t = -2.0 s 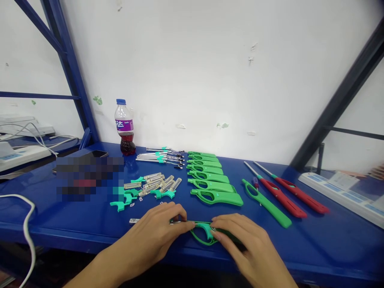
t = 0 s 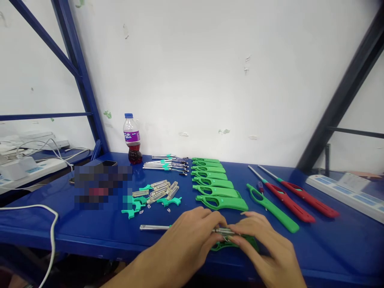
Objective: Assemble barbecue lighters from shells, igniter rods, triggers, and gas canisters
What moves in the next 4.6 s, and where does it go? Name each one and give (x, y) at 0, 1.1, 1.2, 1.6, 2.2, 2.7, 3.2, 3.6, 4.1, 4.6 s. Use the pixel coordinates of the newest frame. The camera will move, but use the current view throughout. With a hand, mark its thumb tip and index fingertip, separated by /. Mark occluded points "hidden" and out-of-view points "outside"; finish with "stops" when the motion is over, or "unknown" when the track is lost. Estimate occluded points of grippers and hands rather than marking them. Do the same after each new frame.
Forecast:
clear gas canister: (224, 232) (225, 224) (226, 224) (226, 224) (230, 219) (230, 222) (228, 227) (229, 232) (247, 210) (262, 218)
small metal valve lever: (169, 210) hidden hidden hidden (216, 214) (217, 217) (220, 218) (222, 222) hidden hidden
left hand: (222, 236)/(228, 234) (168, 203)/(171, 211) (172, 204)/(173, 212) (177, 205)/(179, 212) (209, 215)/(217, 221) (211, 215)/(212, 222) (207, 216)/(206, 235) (207, 223)/(206, 241) (214, 215)/(220, 212) (214, 239)/(217, 234)
right hand: (232, 236)/(231, 232) (235, 226)/(237, 232) (235, 227)/(237, 233) (236, 227)/(238, 233) (241, 224)/(231, 216) (241, 224)/(230, 218) (234, 236)/(225, 221) (235, 241)/(222, 226) (252, 215)/(242, 201) (240, 216)/(255, 229)

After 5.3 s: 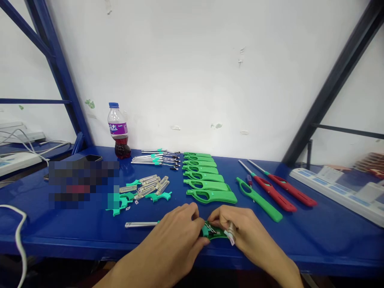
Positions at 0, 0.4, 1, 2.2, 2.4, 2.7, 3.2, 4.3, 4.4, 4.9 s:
clear gas canister: (230, 233) (234, 237) (229, 213) (227, 217) stops
left hand: (201, 240)/(204, 236) (201, 222)/(202, 228) (202, 218)/(209, 224) (207, 216)/(210, 224) (206, 218)/(209, 225) (206, 218)/(209, 226) (207, 218)/(209, 227) (208, 213)/(212, 221) stops
right hand: (218, 221)/(228, 236) (223, 218)/(231, 234) (227, 215)/(223, 215) (224, 217)/(221, 222) (224, 218)/(220, 222) (223, 218)/(220, 224) (224, 219)/(221, 226) (228, 222)/(219, 223) (228, 222)/(219, 224) (229, 220)/(218, 219)

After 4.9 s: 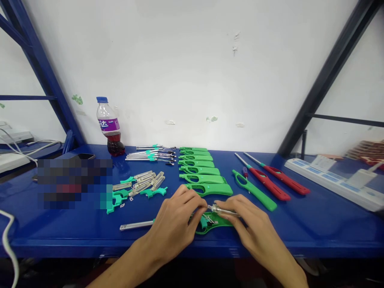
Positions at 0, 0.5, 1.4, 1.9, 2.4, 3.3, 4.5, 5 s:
clear gas canister: (224, 210) (224, 211) (223, 208) (222, 208) (221, 208) (224, 210) (222, 217) (222, 219)
left hand: (204, 205)/(208, 212) (204, 206)/(208, 213) (203, 205)/(207, 209) (188, 220)/(196, 224) (194, 223)/(197, 228) (190, 222)/(196, 228) (173, 217)/(190, 223) (174, 219)/(195, 221)
right hand: (224, 212)/(214, 211) (225, 213)/(214, 212) (222, 212)/(215, 208) (222, 207)/(216, 208) (221, 207)/(216, 209) (225, 206)/(219, 211) (220, 213)/(215, 220) (220, 215)/(219, 227)

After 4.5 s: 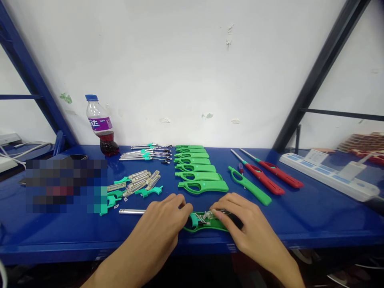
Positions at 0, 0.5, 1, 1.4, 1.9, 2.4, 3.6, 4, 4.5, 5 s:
left hand: (169, 216)/(186, 221) (169, 218)/(191, 219) (167, 221)/(197, 217) (182, 231)/(201, 224) (183, 233)/(201, 224) (182, 232)/(201, 226) (185, 232)/(194, 225) (185, 232)/(191, 229) (185, 232)/(192, 228) (187, 231)/(193, 224)
right hand: (216, 210)/(210, 217) (215, 212)/(215, 224) (215, 212)/(214, 223) (216, 211)/(214, 221) (216, 212)/(214, 222) (216, 213)/(213, 223) stops

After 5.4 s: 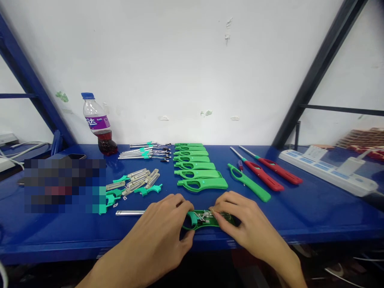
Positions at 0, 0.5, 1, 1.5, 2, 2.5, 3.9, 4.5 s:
green lighter shell cover: (250, 184) (250, 184) (250, 184) (250, 184) (250, 184) (250, 184) (206, 218) (205, 218)
left hand: (187, 227)/(193, 221) (187, 227)/(192, 219) (187, 227)/(191, 222) (188, 228)/(192, 225) (178, 217)/(186, 218) (165, 210)/(175, 214) (164, 205)/(178, 190) (168, 214)/(180, 214)
right hand: (214, 211)/(211, 219) (215, 211)/(212, 218) (215, 211)/(212, 219) (216, 210)/(211, 219) (215, 209)/(208, 212) (211, 210)/(207, 210) (220, 227)/(211, 217) (219, 227)/(210, 218)

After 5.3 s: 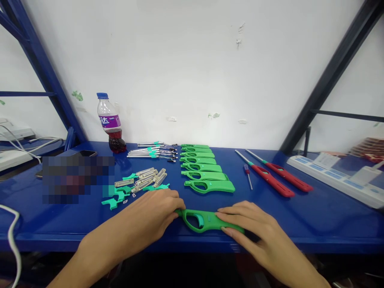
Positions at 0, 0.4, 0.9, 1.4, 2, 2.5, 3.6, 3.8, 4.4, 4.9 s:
green lighter body with metal rod and teal trigger: (199, 221) (199, 221) (200, 222) (202, 224) (210, 221) (215, 219) (217, 221) (217, 219) (203, 211) (202, 212)
green lighter shell cover: (213, 221) (213, 221) (212, 222) (214, 223) (221, 220) (227, 219) (228, 221) (228, 220) (216, 210) (213, 215)
left hand: (176, 211)/(185, 219) (170, 210)/(178, 222) (166, 216)/(179, 217) (166, 216)/(168, 223) (184, 218)/(183, 225) (188, 212)/(184, 220) (190, 211)/(183, 225) (192, 213)/(184, 225) (182, 215)/(183, 215) (142, 177)/(151, 177)
right hand: (224, 230)/(213, 218) (224, 230)/(212, 219) (221, 229)/(217, 227) (222, 232)/(213, 217) (226, 230)/(221, 212) (230, 225)/(223, 208) (230, 228)/(218, 209) (230, 225)/(217, 208) (230, 220)/(222, 208) (227, 224)/(218, 211)

